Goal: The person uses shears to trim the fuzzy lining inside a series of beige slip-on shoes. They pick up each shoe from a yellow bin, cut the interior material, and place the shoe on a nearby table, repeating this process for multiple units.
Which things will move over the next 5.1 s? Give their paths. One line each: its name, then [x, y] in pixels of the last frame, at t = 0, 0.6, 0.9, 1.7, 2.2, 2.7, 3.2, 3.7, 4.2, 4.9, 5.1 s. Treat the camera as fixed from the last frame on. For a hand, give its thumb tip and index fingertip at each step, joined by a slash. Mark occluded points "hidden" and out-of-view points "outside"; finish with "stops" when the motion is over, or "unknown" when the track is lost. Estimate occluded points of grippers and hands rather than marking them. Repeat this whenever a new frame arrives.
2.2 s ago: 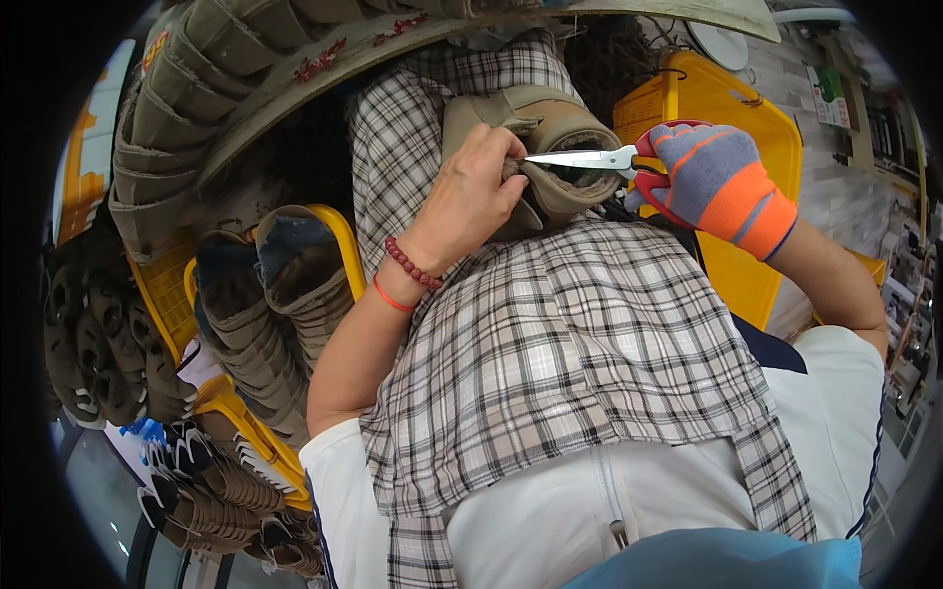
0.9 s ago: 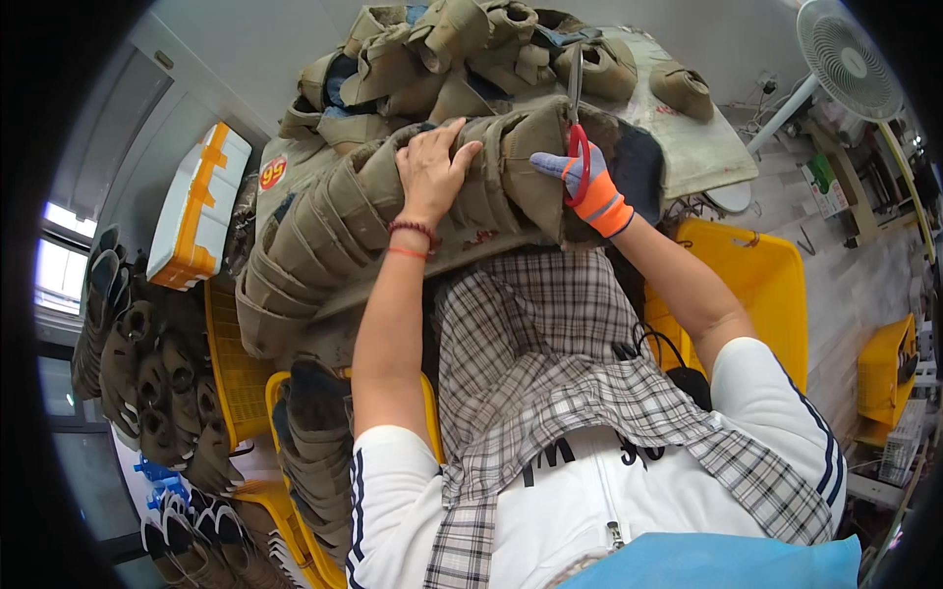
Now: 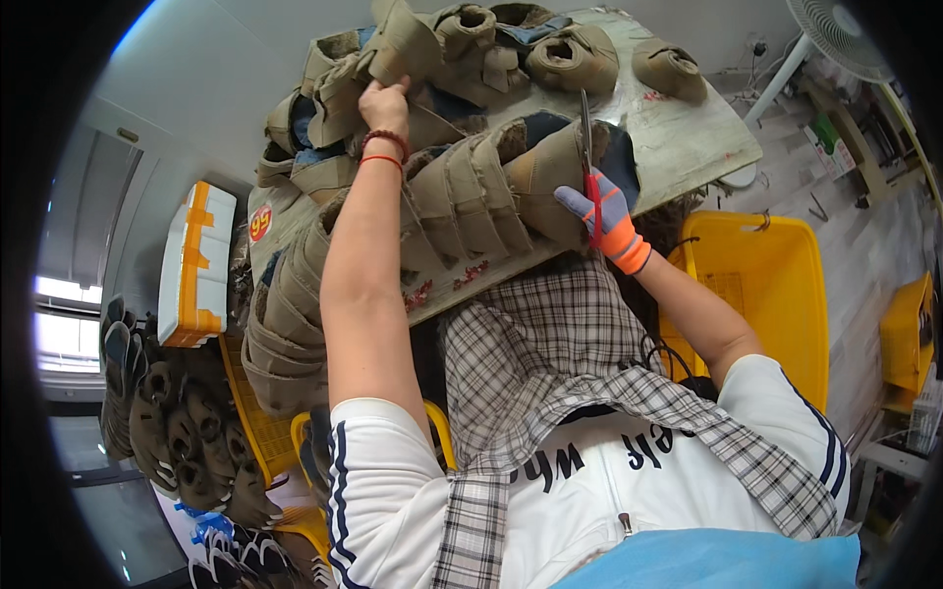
red-handled shears: [591, 174] [585, 127] [537, 112] [620, 163] [492, 362] [474, 370] [492, 361] [506, 375] [488, 391] [521, 305] [638, 237]
beige fur-lined shoe upper: [567, 177] [542, 178] [532, 164] [550, 196] stops
beige fur-lined shoe upper: [401, 44] [397, 78] [399, 82] [309, 204] [471, 392] [481, 389] [486, 394] [479, 393] [481, 397] [540, 305] [584, 255]
left hand: [404, 75]/[399, 71] [394, 107]/[386, 101] [395, 109]/[387, 105] [253, 307]/[264, 270] [420, 436]/[430, 426] [418, 425]/[434, 410] [422, 433]/[436, 416] [419, 433]/[431, 416] [419, 431]/[434, 412] [461, 333]/[477, 310] [464, 256]/[472, 245]
right hand: [561, 191]/[566, 175] [569, 161]/[576, 153] [509, 160]/[514, 136] [606, 171]/[601, 167] [519, 350]/[507, 326] [499, 360]/[498, 345] [514, 370]/[517, 337] [534, 359]/[518, 338] [507, 377]/[509, 363] [514, 357]/[521, 314] [595, 267]/[604, 234]

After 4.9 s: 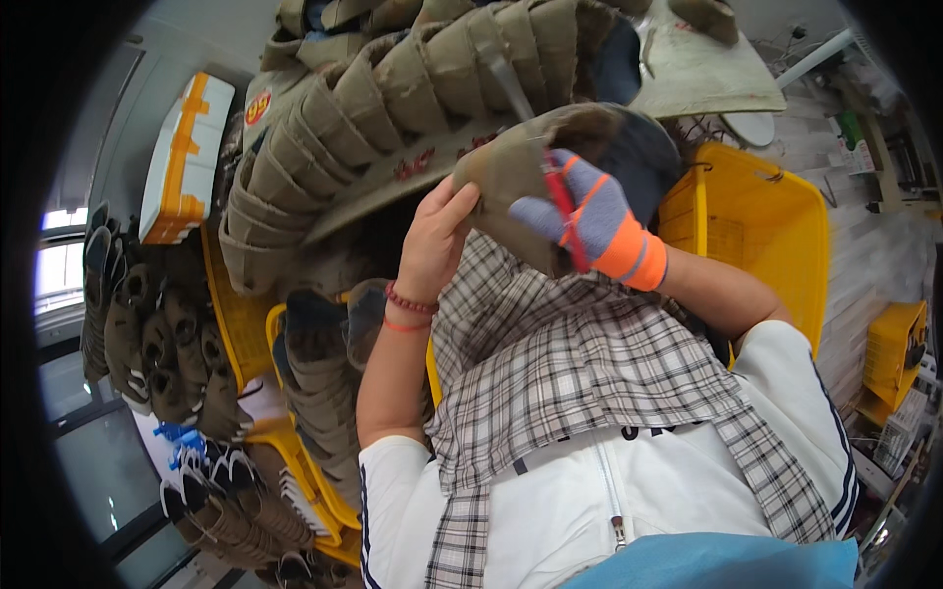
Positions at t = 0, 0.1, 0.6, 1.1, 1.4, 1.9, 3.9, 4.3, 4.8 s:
red-handled shears: [542, 150] [672, 109] [619, 18] [740, 55] [732, 67] [718, 87] stops
beige fur-lined shoe upper: [553, 180] [604, 140] [608, 59] [638, 74] [638, 74] [643, 66] [577, 49] [579, 50] [391, 111]
long stack of nested beige shoe uppers: [390, 103] [390, 103] [426, 75] [439, 67] [381, 97] [381, 97] [325, 115] [346, 140] [277, 372]
left hand: [466, 190]/[486, 171] [482, 104]/[491, 99] [503, 21]/[491, 8] [526, 20]/outside [444, 21]/[423, 2] [225, 275]/[235, 271] [258, 233]/[267, 209] [270, 227]/[277, 213] [306, 479]/[289, 445]
right hand: [526, 211]/[537, 171] [623, 135]/[634, 108] [580, 46]/[582, 30] [731, 51]/[737, 59] [707, 84]/[720, 86] [615, 47]/[610, 42] [502, 57]/[488, 50] [557, 35]/[537, 33] [384, 112]/[379, 129]

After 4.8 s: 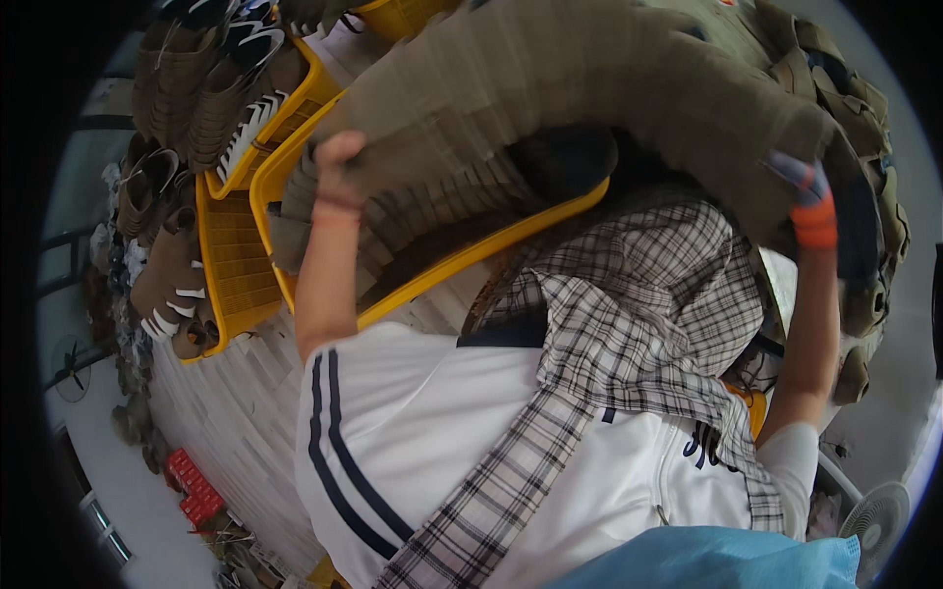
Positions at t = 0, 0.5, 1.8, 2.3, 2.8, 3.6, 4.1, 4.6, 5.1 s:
red-handled shears: [815, 394] [815, 394] [826, 386] [816, 382] [824, 375] [823, 379] [823, 379] [822, 377] [817, 369]
beige fur-lined shoe upper: [818, 191] [561, 108] [622, 143] stops
long stack of nested beige shoe uppers: [582, 74] [380, 172] [617, 208] stops
beige fur-lined shoe upper: [864, 130] [864, 130] [864, 130] [864, 130] [864, 130] [864, 130] [864, 130] [870, 117] [699, 233]
left hand: [346, 138]/[380, 94] [275, 315]/[272, 294] [738, 68]/[748, 44] [784, 113]/[789, 84] [820, 335]/[835, 324] [857, 166]/[857, 161] [826, 280]/[848, 289] [858, 97]/[857, 89] [640, 160]/[660, 170]
right hand: [796, 164]/[772, 150] [486, 137]/[485, 109] [819, 357]/[828, 369] [809, 376]/[806, 384] [810, 377]/[811, 385] [807, 382]/[810, 391] [809, 383]/[811, 392] [809, 378]/[810, 388] [807, 371]/[808, 380]

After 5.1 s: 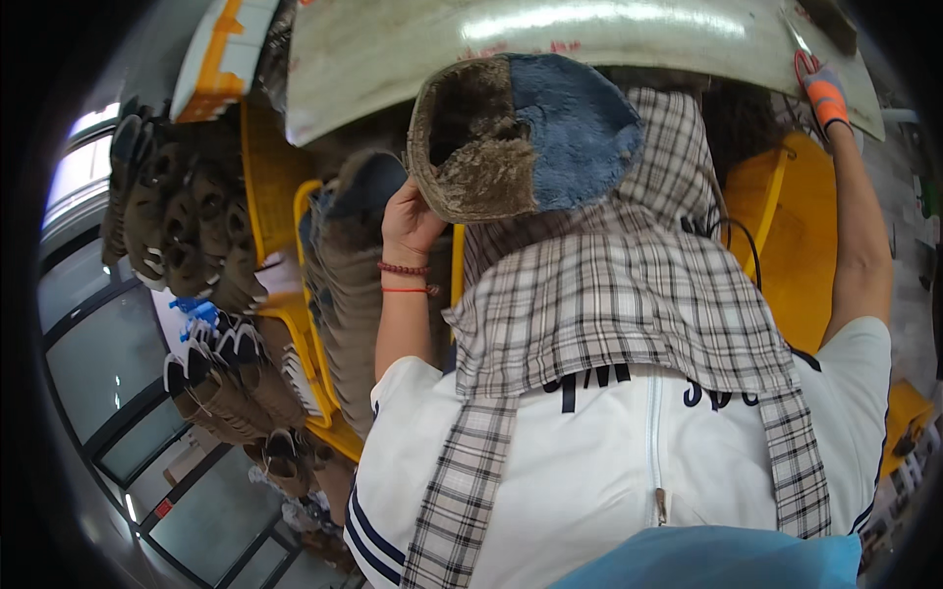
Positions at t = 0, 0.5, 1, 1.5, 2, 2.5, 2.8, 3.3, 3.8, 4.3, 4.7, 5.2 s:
red-handled shears: [804, 53] [598, 150] [599, 151] [577, 173] [576, 199] [635, 151] [679, 69] [712, 73] [717, 60] [548, 80] [557, 78] [535, 63]
beige fur-lined shoe upper: [516, 135] [526, 186] [529, 190] [528, 185] [526, 184] [548, 172] [574, 185] stops
beige fur-lined shoe upper: outside outside outside outside outside outside outside outside outside [482, 106] [480, 122] [489, 115]
left hand: [412, 173]/[427, 158] [441, 210]/[462, 195] [442, 211]/[465, 194] [444, 206]/[469, 190] [459, 183]/[469, 171] [439, 162]/[448, 151] outside outside [434, 27]/[461, 22] [383, 156]/[411, 137] [383, 164]/[405, 150] [388, 143]/[416, 128]
right hand: [803, 65]/[816, 70] [617, 164]/[617, 128] [619, 164]/[612, 129] [599, 184]/[593, 154] [595, 212]/[598, 187] [647, 181]/[664, 152] [665, 84]/[682, 83] [699, 79]/[700, 80] [699, 79]/[721, 60] [587, 90]/[572, 59] [593, 80]/[585, 54] [560, 58]/[571, 38]

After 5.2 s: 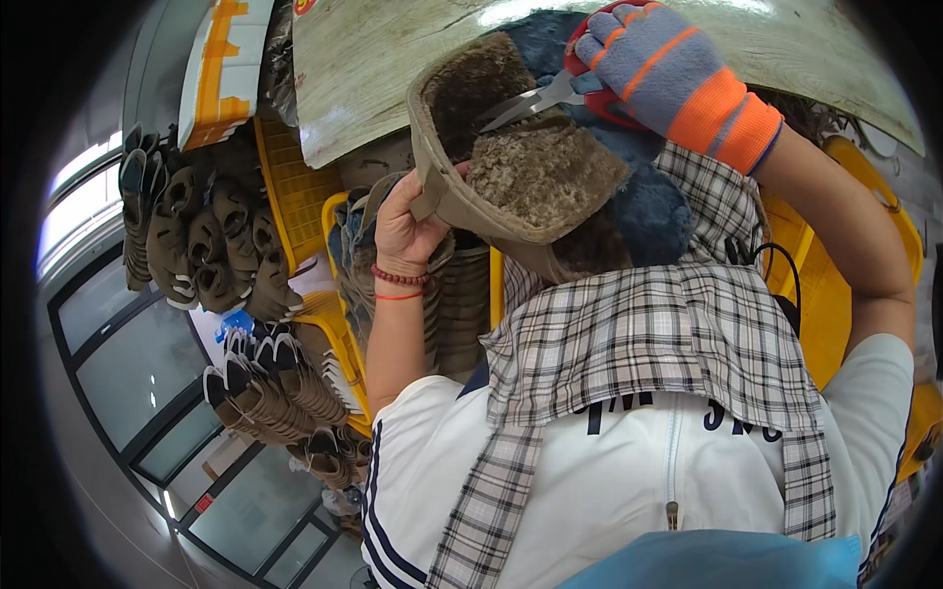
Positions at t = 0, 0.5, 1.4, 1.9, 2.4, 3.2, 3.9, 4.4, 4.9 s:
red-handled shears: [567, 88] [594, 72] [689, 45] [613, 58] [601, 103] outside hidden [821, 11] hidden
beige fur-lined shoe upper: [611, 233] [611, 233] [611, 233] [526, 161] [558, 196] [452, 43] [409, 56] stops
beige fur-lined shoe upper: [519, 140] [525, 140] [658, 105] [619, 137] [618, 152] [486, 18] [441, 26] stops
beige fur-lined shoe upper: hidden hidden hidden hidden hidden hidden hidden outside [808, 118]
left hand: [410, 179]/[439, 158] [412, 181]/[442, 159] [421, 151]/[447, 146] [486, 206]/[483, 171] [506, 199]/[533, 177] [346, 75]/[364, 54] [283, 136]/[276, 136] [657, 59]/[647, 26] [593, 32]/outside
right hand: [596, 82]/[607, 56] [626, 85]/[622, 51] [637, 91]/[662, 65] [580, 114]/[568, 102] [585, 161]/[577, 135] outside unknown

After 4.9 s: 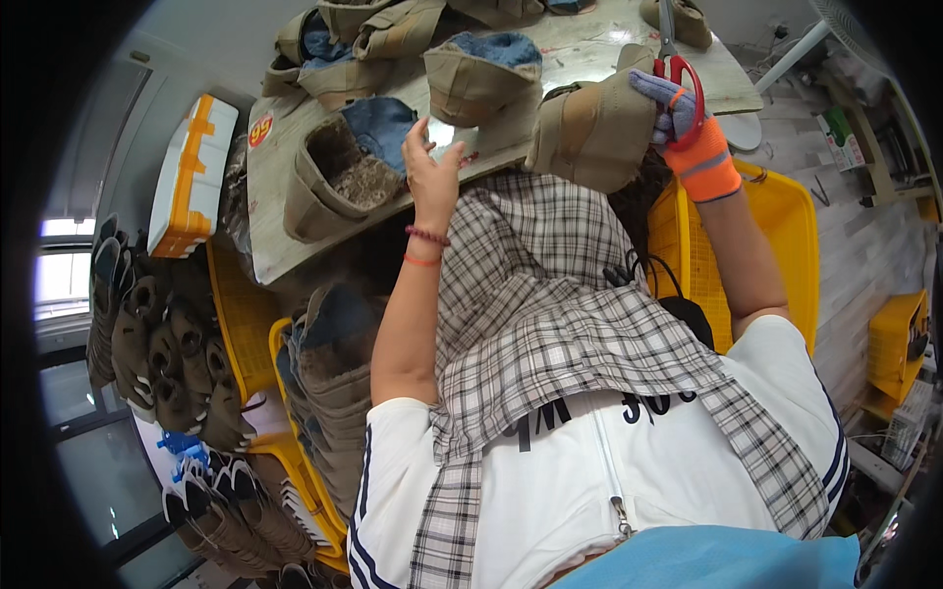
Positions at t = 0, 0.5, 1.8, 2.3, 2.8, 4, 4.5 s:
red-handled shears: [669, 59] [489, 178] [490, 301] [474, 309] [477, 285] [481, 75] [451, 209]
beige fur-lined shoe upper: [592, 133] [467, 281] [454, 309] [453, 309] [453, 304] [475, 261] hidden
beige fur-lined shoe upper: [480, 77] [480, 77] hidden hidden hidden [462, 104] [421, 291]
left hand: [458, 144]/[428, 122] [414, 286]/[426, 266] [428, 356]/[419, 345] [425, 356]/[420, 340] [427, 351]/[419, 341] [379, 228]/[381, 215] [361, 339]/[379, 315]
right hand: [637, 75]/[640, 82] [480, 204]/[484, 204] [514, 291]/[505, 268] [492, 296]/[489, 288] [505, 274]/[499, 259] [473, 114]/[486, 81] [439, 258]/[428, 223]

